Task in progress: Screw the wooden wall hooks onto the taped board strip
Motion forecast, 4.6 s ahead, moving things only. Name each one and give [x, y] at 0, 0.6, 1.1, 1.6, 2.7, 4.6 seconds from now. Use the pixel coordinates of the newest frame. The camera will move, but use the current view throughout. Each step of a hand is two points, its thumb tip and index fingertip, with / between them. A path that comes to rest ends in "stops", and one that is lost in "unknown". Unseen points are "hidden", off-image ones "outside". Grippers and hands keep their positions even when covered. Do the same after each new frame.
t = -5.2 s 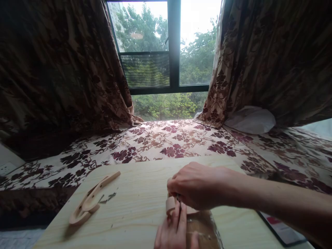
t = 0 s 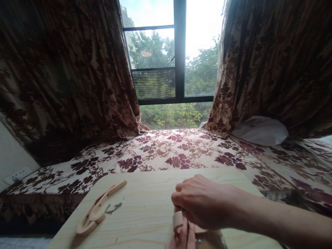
small screwdriver with black handle: hidden hidden [184, 210] [188, 212] [188, 210] [190, 202]
right hand: [188, 212]/[186, 213] [189, 211]/[191, 214] [189, 209]/[190, 212] [194, 211]/[191, 214] [192, 211]/[192, 215] [190, 209]/[188, 203]

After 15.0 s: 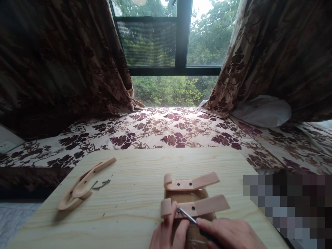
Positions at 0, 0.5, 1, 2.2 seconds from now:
small screwdriver with black handle: hidden hidden [201, 208] [185, 213]

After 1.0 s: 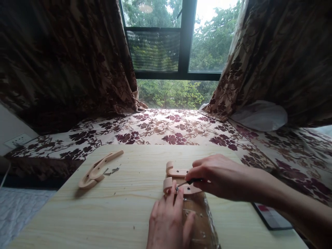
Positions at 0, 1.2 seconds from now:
small screwdriver with black handle: [191, 181] [180, 184]
right hand: [196, 183]/[195, 189] [185, 184]/[191, 190]

